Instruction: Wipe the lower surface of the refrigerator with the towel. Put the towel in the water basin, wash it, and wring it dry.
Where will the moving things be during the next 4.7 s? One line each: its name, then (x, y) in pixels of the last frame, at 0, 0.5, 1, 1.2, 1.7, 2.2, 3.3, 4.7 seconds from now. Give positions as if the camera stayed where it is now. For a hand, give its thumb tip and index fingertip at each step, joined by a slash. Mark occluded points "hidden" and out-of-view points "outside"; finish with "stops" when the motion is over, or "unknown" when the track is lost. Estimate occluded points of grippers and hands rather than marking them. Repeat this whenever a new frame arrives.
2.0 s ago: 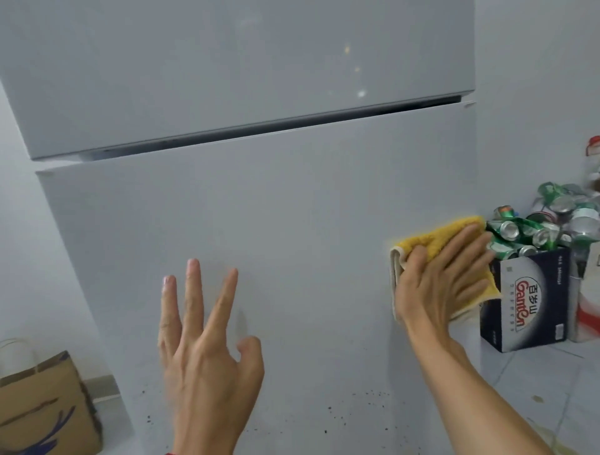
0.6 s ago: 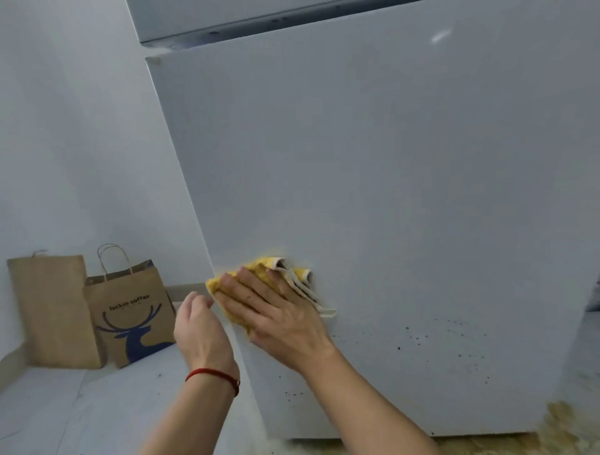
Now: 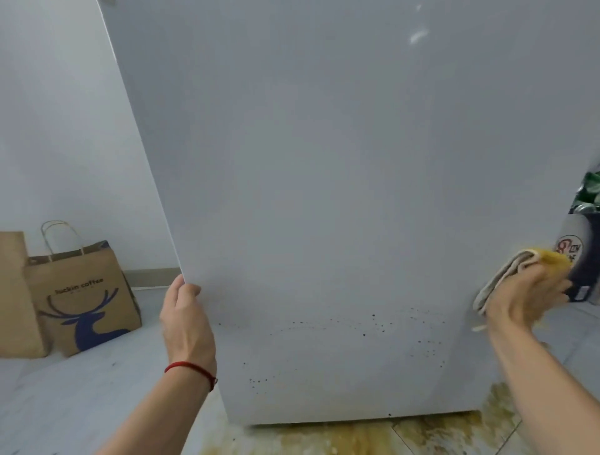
yellow towel: (525, 274) (243, 260) (472, 257) (510, 275) (218, 274) outside hidden hidden
left hand: (195, 290)/(211, 290) (153, 286)/(152, 277) (174, 290)/(195, 275) (177, 291)/(201, 291) (91, 316)/(116, 326) outside unknown
right hand: (546, 270)/(569, 271) (217, 279)/(205, 236) (440, 271)/(473, 229) (509, 268)/(560, 259) (216, 304)/(181, 275) (20, 436)/outside unknown

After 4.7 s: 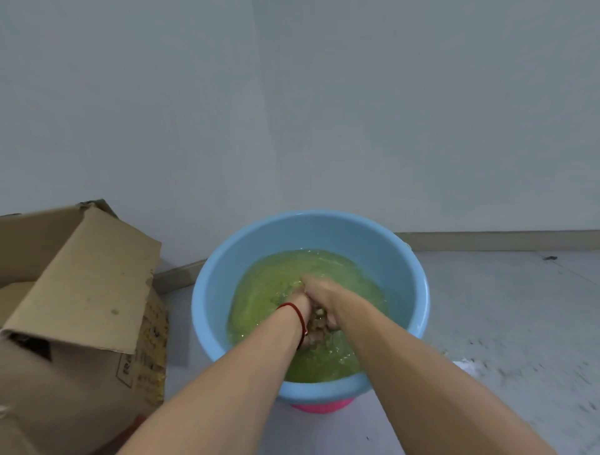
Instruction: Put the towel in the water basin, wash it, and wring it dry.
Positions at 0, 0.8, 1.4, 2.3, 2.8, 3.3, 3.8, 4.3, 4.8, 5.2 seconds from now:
yellow towel: (317, 321) (312, 320) (313, 333) (293, 262) (304, 235) (312, 256) (296, 275) (303, 287) (300, 283) (284, 298)
left hand: (324, 289)/(329, 290) (297, 293)/(307, 300) (287, 299)/(304, 302) (309, 210)/(308, 219) (280, 245)/(286, 245) (340, 291)/(337, 280) (286, 269)/(287, 263) (286, 307)/(287, 298) (288, 266)/(287, 266) (303, 319)/(298, 310)
right hand: (304, 286)/(304, 305) (290, 284)/(299, 304) (302, 288)/(300, 311) (301, 275)/(285, 222) (309, 237)/(303, 216) (307, 229)/(291, 215) (272, 298)/(294, 294) (301, 309)/(307, 286) (282, 312)/(286, 308) (304, 296)/(308, 285)

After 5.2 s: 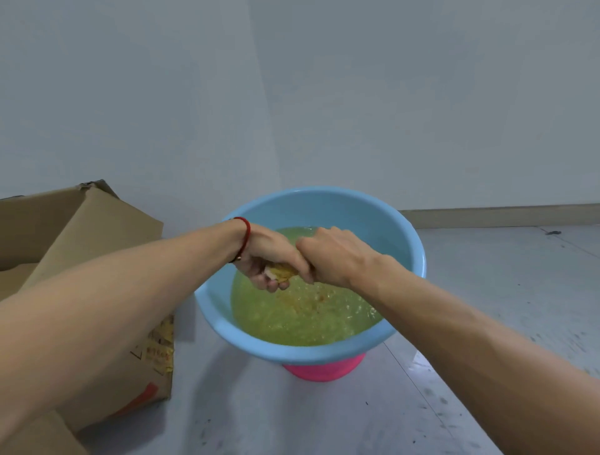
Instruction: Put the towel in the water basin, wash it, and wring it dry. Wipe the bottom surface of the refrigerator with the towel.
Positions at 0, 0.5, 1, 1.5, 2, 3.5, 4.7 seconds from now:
yellow towel: (283, 270) (306, 256) (309, 260) (303, 251) (444, 220) hidden hidden
left hand: (302, 289)/(297, 282) (299, 232)/(309, 230) (303, 266)/(299, 262) (316, 283)/(305, 271) (446, 226)/(450, 202) unknown
right hand: (303, 268)/(307, 257) (278, 253)/(271, 257) (319, 258)/(314, 251) (318, 250)/(306, 234) (432, 232)/(444, 248) unknown

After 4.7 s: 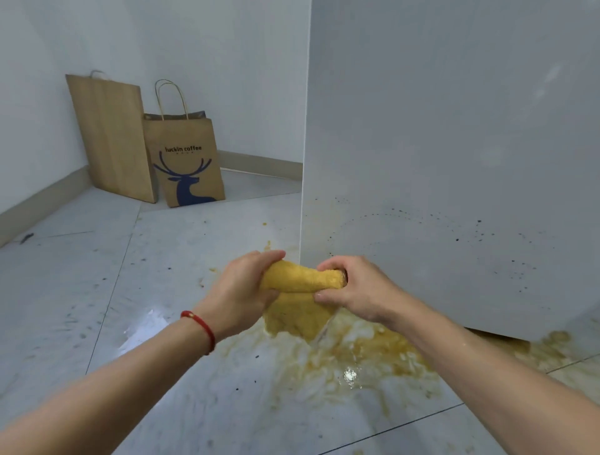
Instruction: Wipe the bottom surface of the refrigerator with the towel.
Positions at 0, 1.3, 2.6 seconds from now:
yellow towel: (300, 293) (348, 218) outside
left hand: (276, 293)/(285, 257) (265, 238)/(262, 227) (364, 226)/(381, 228)
right hand: (314, 296)/(314, 276) (353, 232)/(334, 208) outside

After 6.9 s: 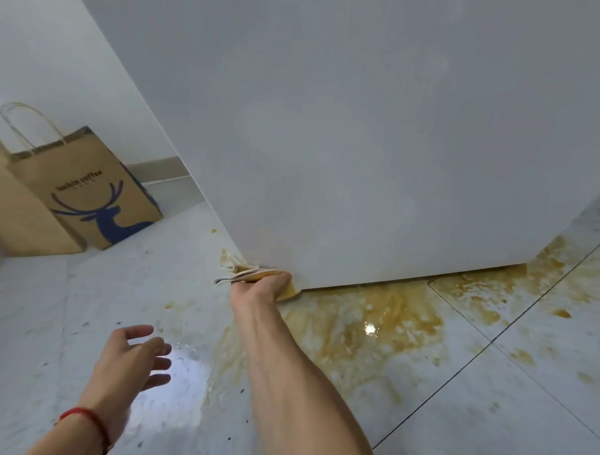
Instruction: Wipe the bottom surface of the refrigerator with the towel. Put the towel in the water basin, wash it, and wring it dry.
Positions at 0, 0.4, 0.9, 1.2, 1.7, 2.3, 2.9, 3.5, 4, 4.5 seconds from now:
yellow towel: hidden hidden hidden (312, 242) (254, 249) (29, 422) hidden hidden hidden hidden
left hand: (158, 349)/(154, 333) (152, 369)/(147, 348) (158, 357)/(153, 338) (169, 349)/(167, 331) (186, 321)/(190, 307) outside unknown

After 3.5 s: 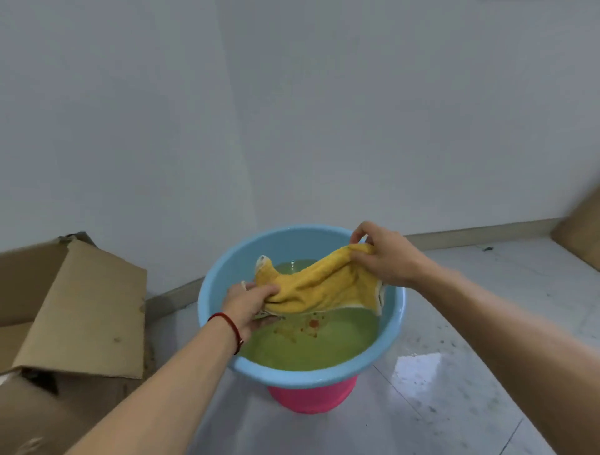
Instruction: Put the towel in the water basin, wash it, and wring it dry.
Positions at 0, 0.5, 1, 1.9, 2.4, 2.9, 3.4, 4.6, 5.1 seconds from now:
yellow towel: (319, 284) (303, 310) (296, 320) (294, 320) (310, 318) (300, 312) (302, 325) (312, 263) (298, 251)
left hand: (283, 283)/(271, 287) (296, 326)/(274, 302) (285, 295)/(298, 307) (283, 299)/(292, 304) (298, 305)/(291, 320) (291, 304)/(297, 321) (286, 298)/(294, 297) (300, 226)/(300, 234) (276, 253)/(291, 242)
right hand: (352, 250)/(353, 245) (310, 307)/(322, 299) (297, 290)/(293, 305) (278, 289)/(280, 307) (321, 292)/(328, 285) (287, 287)/(306, 299) (286, 287)/(286, 304) (308, 235)/(314, 241) (316, 253)/(303, 244)

